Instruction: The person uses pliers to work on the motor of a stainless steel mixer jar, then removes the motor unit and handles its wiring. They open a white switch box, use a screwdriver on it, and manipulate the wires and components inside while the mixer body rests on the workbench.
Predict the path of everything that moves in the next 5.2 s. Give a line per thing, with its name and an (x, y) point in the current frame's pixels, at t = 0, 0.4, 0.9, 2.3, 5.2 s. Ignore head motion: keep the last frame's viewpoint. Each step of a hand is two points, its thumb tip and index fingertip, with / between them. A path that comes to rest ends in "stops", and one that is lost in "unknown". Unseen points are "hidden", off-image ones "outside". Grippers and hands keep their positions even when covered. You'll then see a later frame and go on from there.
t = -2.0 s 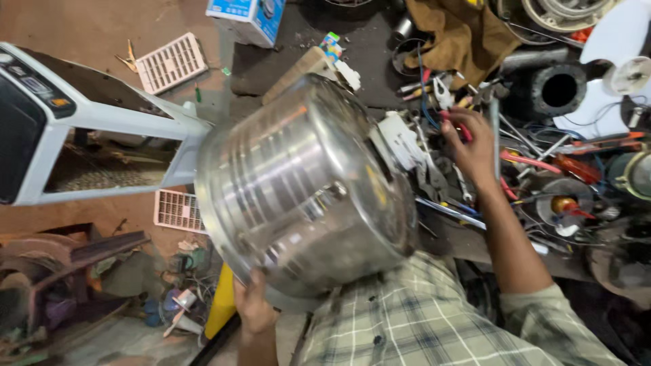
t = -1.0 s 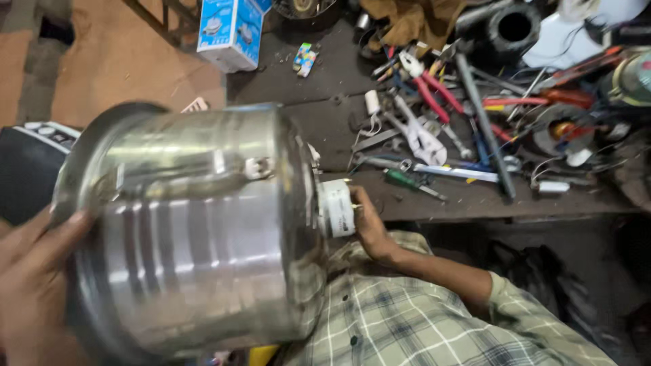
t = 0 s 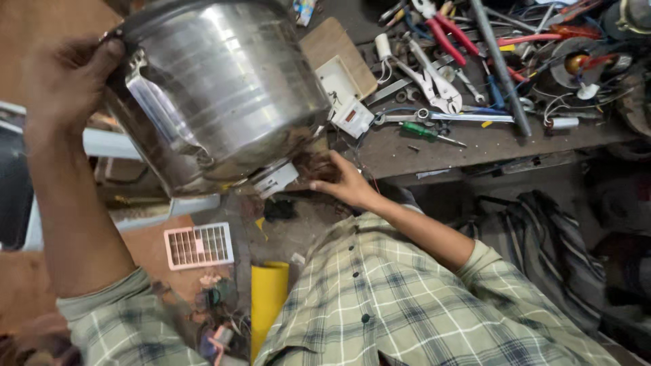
white switch box cover: (352, 118) (352, 118) (352, 118) (352, 118) (353, 148)
green-handled screwdriver: (427, 133) (427, 133) (439, 135) (439, 106) (439, 106)
left hand: (123, 44)/(129, 41) (127, 32)/(122, 26) (101, 43)/(100, 55) unknown
right hand: (313, 184)/(316, 161) (335, 174)/(339, 154) (376, 125)/(378, 100) (322, 189)/(320, 175) (362, 161)/(358, 168)

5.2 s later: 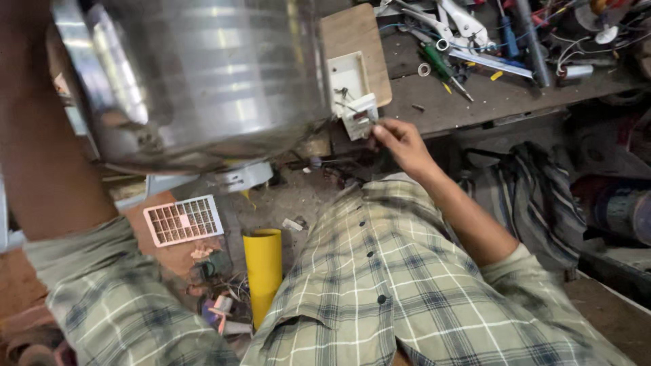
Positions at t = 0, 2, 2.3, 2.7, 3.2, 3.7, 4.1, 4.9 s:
stainless steel mixer jar: (193, 66) (196, 13) (310, 6) stops
white switch box cover: (359, 117) (330, 107) stops
black cable with red wires: hidden hidden (256, 145) (249, 143) (305, 113) (347, 116) (345, 94) (331, 110)
left hand: (35, 3)/(29, 17) outside (297, 165)/(296, 163) (274, 127)/(252, 116) (327, 116)/(322, 100) (344, 117)/(337, 111) (356, 96)/(340, 91) (344, 104)/(343, 105)
right hand: (375, 133)/(369, 141) (359, 145)/(363, 144) (339, 154)/(342, 150) (345, 154)/(347, 148) (368, 146)/(344, 126) (411, 94)/(399, 105) (418, 84)/(415, 91) (396, 73)/(388, 72)

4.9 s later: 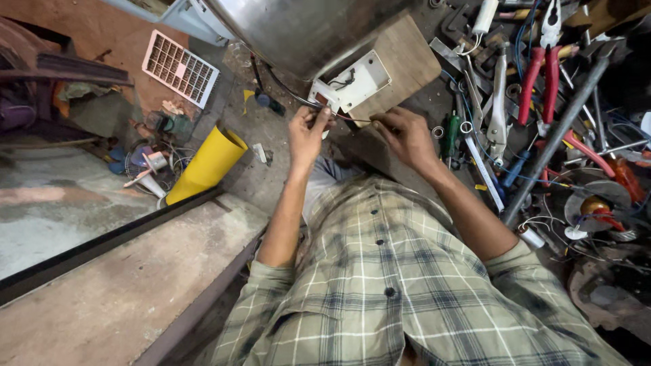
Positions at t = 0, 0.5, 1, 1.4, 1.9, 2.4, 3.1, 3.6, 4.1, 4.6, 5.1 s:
white switch box cover: (322, 100) (322, 100) (322, 100) (322, 100) (322, 100) (322, 100) (322, 100) (322, 100) (319, 107) (354, 106) (357, 106)
black cable with red wires: (313, 105) (316, 104) (310, 100) (311, 91) (307, 96) (306, 96) (303, 103) (307, 101) (329, 90) (337, 79) (311, 106)
left hand: (326, 110)/(327, 110) (327, 116)/(326, 113) (323, 104)/(324, 103) (329, 97)/(332, 97) (323, 105)/(323, 103) (326, 102)/(325, 103) (316, 109)/(318, 105) (327, 114)/(320, 106) (326, 120)/(302, 99) (376, 136)/(374, 114) (379, 164)/(383, 143)
right hand: (376, 125)/(373, 119) (338, 125)/(337, 110) (334, 116)/(336, 110) (343, 100)/(342, 98) (330, 110)/(334, 106) (336, 120)/(341, 118) (394, 109)/(384, 111) (334, 134)/(334, 109) (382, 124)/(380, 117) (407, 87)/(407, 80) (369, 131)/(357, 120)

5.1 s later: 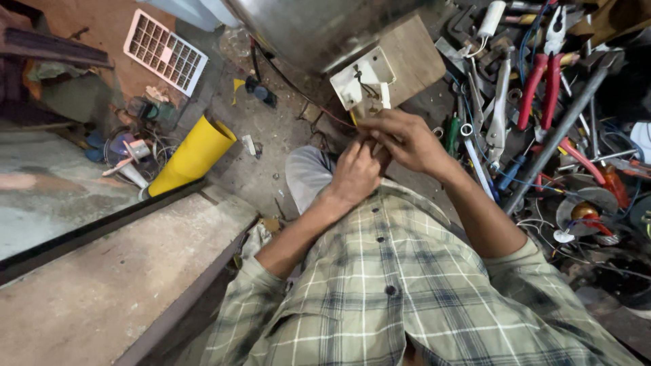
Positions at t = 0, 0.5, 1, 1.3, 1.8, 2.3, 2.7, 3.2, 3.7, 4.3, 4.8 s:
black cable with red wires: (315, 104) (318, 95) (306, 110) (305, 109) (304, 113) (309, 107) (309, 104) (313, 109) (310, 108) (316, 102) (310, 109)
left hand: (381, 165)/(386, 145) (371, 134)/(372, 110) (358, 132)/(359, 125) (358, 126)/(358, 120) (360, 135)/(359, 124) (358, 137)/(360, 132) (360, 136)/(363, 131) (367, 141)/(368, 136) (367, 172)/(366, 162) (366, 139)/(366, 132) (367, 169)/(365, 162)
right hand: (375, 132)/(364, 121) (385, 132)/(377, 122) (389, 120)/(390, 112) (396, 118)/(395, 108) (367, 137)/(365, 128) (372, 138)/(370, 133) (372, 140)/(374, 132) (372, 143)/(379, 133) (377, 171)/(378, 170) (379, 143)/(383, 136) (376, 167)/(377, 169)

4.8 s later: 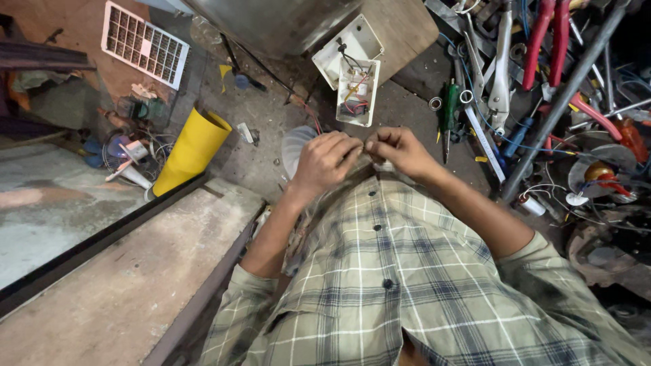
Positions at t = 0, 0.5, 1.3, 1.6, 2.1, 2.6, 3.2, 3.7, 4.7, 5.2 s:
white switch box cover: (357, 91) (357, 91) (339, 100) (350, 96) (333, 101) (331, 100) (337, 98) (332, 101) (334, 90) (344, 90)
black cable with red wires: (291, 91) (291, 91) (277, 72) (271, 70) (274, 72) (271, 72) (274, 72) (271, 70) (259, 66) (280, 68)
left hand: (358, 150)/(355, 143) (357, 140)/(353, 130) (317, 37)/(319, 39) (315, 35)/(313, 23) (315, 30)/(314, 22) (311, 39)/(308, 25) (315, 35)/(311, 25) (313, 37)/(308, 23) (294, 45)/(287, 34) (320, 58)/(321, 52)
right hand: (369, 146)/(369, 149) (365, 139)/(366, 140) (362, 84)/(353, 61) (365, 78)/(357, 63) (359, 82)/(352, 70) (332, 66)/(336, 51) (341, 58)/(336, 51) (338, 60)/(335, 50) (339, 44)/(342, 38) (338, 55)/(336, 38)

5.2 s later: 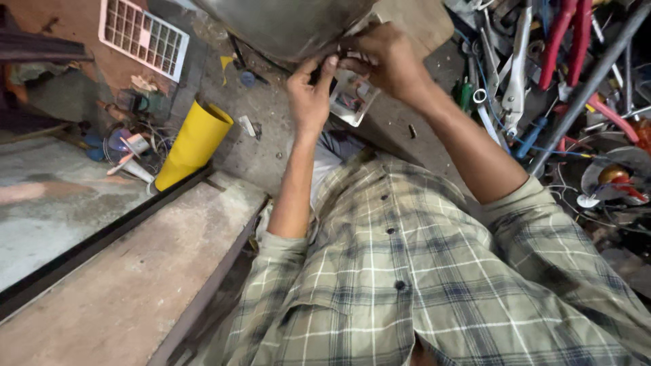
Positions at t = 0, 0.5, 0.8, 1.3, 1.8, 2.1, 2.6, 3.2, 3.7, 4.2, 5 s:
black cable with red wires: (290, 71) (291, 74) (291, 74) (298, 75) (307, 76) (295, 75) (263, 77) (238, 77) (242, 64) (265, 55) (270, 54)
left hand: (331, 61)/(331, 54) (340, 69)/(340, 60) (347, 81)/(345, 74) (345, 85)/(345, 78) (356, 94)/(357, 89) (354, 101)/(351, 95) (332, 115)/(333, 105) (290, 110)/(293, 107) (292, 82)/(296, 73) (313, 41)/(306, 32) (316, 47)/(315, 29)
right hand: (350, 59)/(349, 41) (358, 68)/(358, 59) (361, 78)/(357, 71) (355, 82)/(357, 71) (368, 87)/(372, 71) (364, 97)/(363, 83) (344, 118)/(347, 109) (298, 122)/(303, 114) (306, 88)/(313, 85) (345, 47)/(347, 26) (353, 47)/(357, 39)

